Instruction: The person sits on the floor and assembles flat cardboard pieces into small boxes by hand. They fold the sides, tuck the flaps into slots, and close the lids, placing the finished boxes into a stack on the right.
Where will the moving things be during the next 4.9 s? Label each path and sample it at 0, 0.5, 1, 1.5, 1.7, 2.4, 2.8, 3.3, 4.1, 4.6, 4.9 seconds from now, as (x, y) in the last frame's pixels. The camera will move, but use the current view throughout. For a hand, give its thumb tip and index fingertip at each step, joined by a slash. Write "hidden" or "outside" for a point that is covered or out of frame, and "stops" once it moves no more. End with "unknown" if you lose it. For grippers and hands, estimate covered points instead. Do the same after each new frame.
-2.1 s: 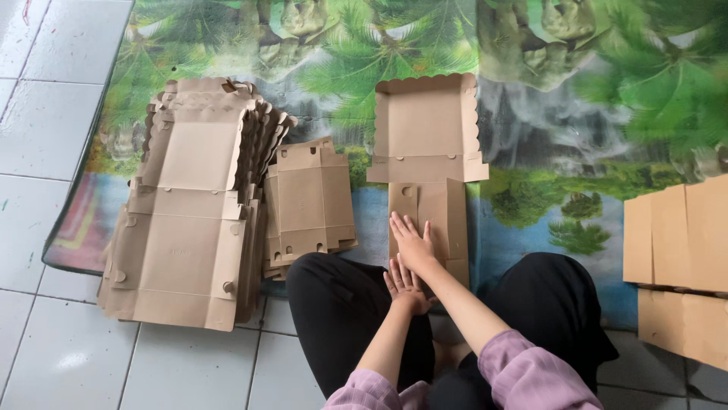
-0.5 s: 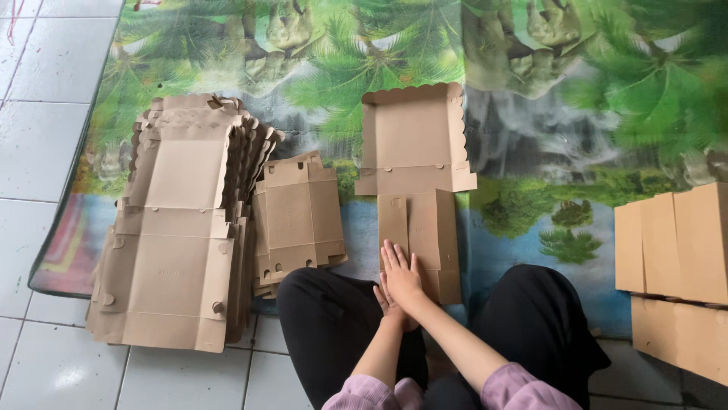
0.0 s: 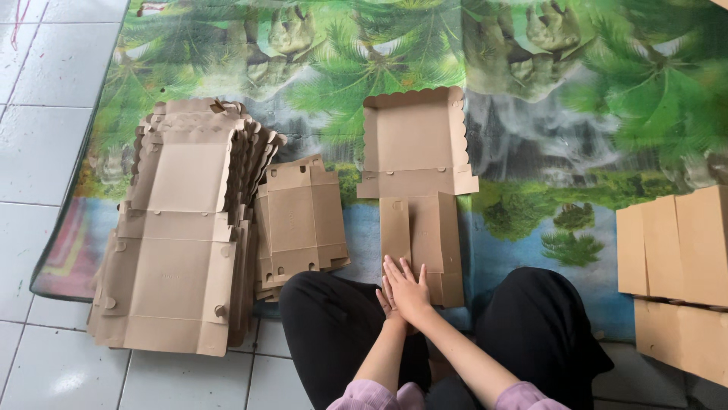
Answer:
right hand: (396, 288)/(386, 269) (397, 259)/(383, 231) (397, 229)/(381, 202) (393, 253)/(382, 220) (388, 275)/(383, 240) (481, 229)/(484, 207) (460, 224)/(448, 190) (449, 206)/(445, 176) (442, 205)/(444, 185) (439, 255)/(443, 231) (439, 276)/(442, 253)

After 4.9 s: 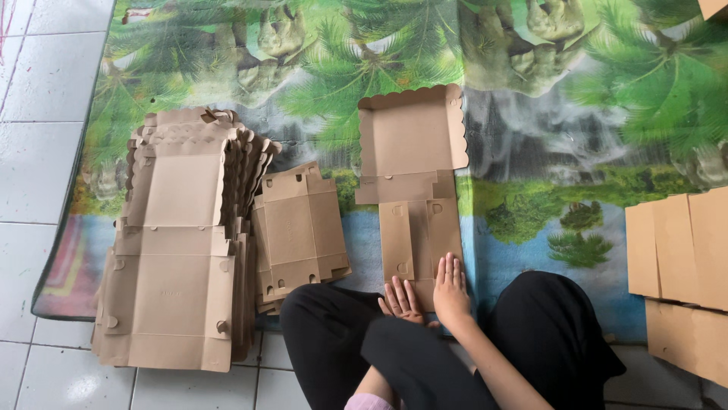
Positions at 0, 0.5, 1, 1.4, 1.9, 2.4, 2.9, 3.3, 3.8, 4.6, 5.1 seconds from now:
brown cardboard box with scalloped lid: (416, 199) (415, 199) (414, 200) (413, 199) (414, 199) (415, 199) (415, 200) (415, 201) (416, 207) (420, 215) (429, 224)
left hand: (446, 321)/(405, 282) (434, 322)/(405, 282) (442, 319)/(404, 283) (433, 315)/(404, 283) (423, 305)/(404, 282) (415, 308)/(405, 283) (421, 304)/(405, 282) (443, 322)/(405, 284) (438, 325)/(413, 294) (413, 302)/(389, 286) (423, 303)/(412, 295)
right hand: (441, 282)/(444, 258) (446, 243)/(443, 217) (441, 220)/(442, 196) (392, 230)/(369, 222) (385, 236)/(370, 203) (387, 223)/(377, 189) (387, 212)/(377, 183) (392, 235)/(382, 210) (396, 280)/(395, 257) (442, 323)/(428, 297) (422, 321)/(423, 295)

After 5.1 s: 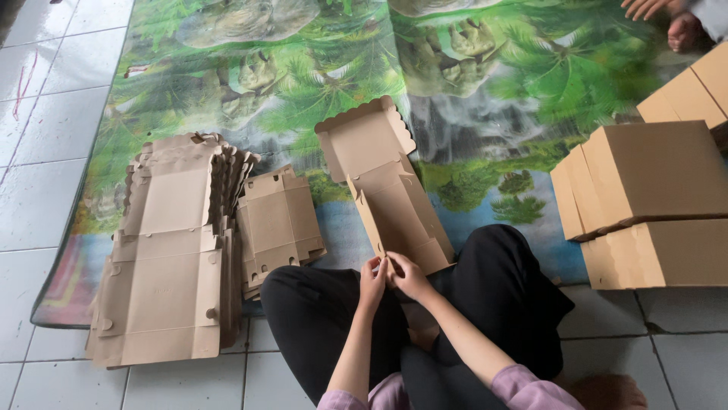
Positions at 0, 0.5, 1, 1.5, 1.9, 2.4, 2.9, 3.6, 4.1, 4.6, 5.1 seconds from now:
brown cardboard box with scalloped lid: (383, 191) (381, 191) (376, 192) (375, 192) (372, 195) (374, 197) (376, 200) (380, 203) (379, 203) (377, 202) (370, 201)
left hand: (386, 258)/(379, 259) (365, 257)/(366, 255) (356, 256)/(361, 252) (359, 258)/(364, 254) (386, 262)/(385, 260) (388, 262)/(387, 256) (397, 267)/(397, 267) (403, 269)/(397, 272) (407, 270)/(401, 279) (395, 276)/(397, 282) (347, 268)/(347, 272)
right hand: (387, 274)/(385, 252) (382, 291)/(379, 276) (387, 270)/(389, 270) (396, 258)/(402, 263) (389, 254)/(395, 258) (390, 261)/(389, 257) (398, 261)/(394, 257) (400, 269)/(396, 263) (404, 259)/(399, 255) (460, 224)/(453, 212) (412, 242)/(421, 241)

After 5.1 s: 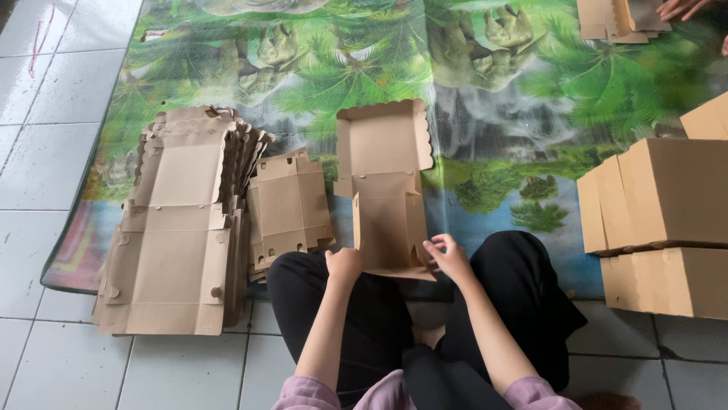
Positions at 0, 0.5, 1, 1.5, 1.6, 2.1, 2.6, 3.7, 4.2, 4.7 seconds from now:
left hand: (354, 260)/(354, 264) (374, 251)/(356, 247) (442, 289)/(425, 279) (428, 294)/(425, 287) (427, 296)/(424, 288) (429, 299)/(424, 293) (428, 305)/(424, 299) (406, 277)/(401, 279) (404, 266)/(399, 266) (409, 263)/(405, 263)
right hand: (425, 242)/(434, 241) (417, 248)/(430, 256) (416, 248)/(423, 249) (411, 256)/(423, 255) (415, 257)/(424, 255) (403, 255)/(429, 250) (421, 258)/(429, 260) (436, 245)/(438, 245) (418, 259)/(425, 251) (408, 263)/(418, 254)

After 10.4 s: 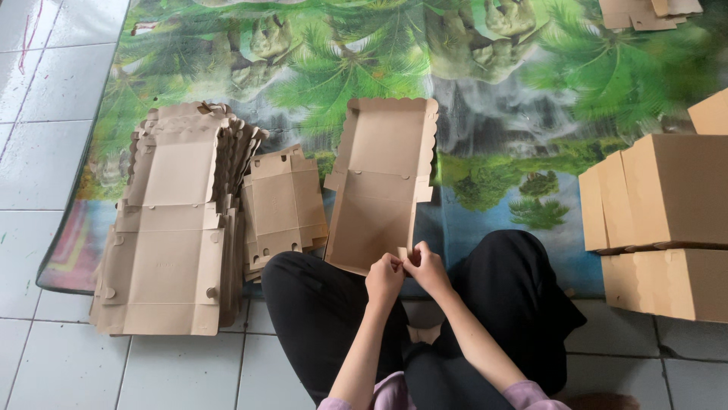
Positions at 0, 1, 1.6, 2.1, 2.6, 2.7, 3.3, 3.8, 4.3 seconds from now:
left hand: (401, 266)/(399, 266) (402, 265)/(401, 263) (408, 267)/(406, 265) (420, 264)/(418, 267) (414, 267)/(415, 266) (415, 267)/(416, 266) (401, 255)/(398, 247) (362, 258)/(353, 239) (358, 256)/(357, 232)
right hand: (402, 260)/(414, 257) (409, 265)/(419, 254) (406, 260)/(426, 253) (426, 255)/(433, 259) (417, 270)/(429, 274) (419, 270)/(428, 276) (428, 266)/(431, 272) (431, 256)/(429, 238) (442, 251)/(436, 234)

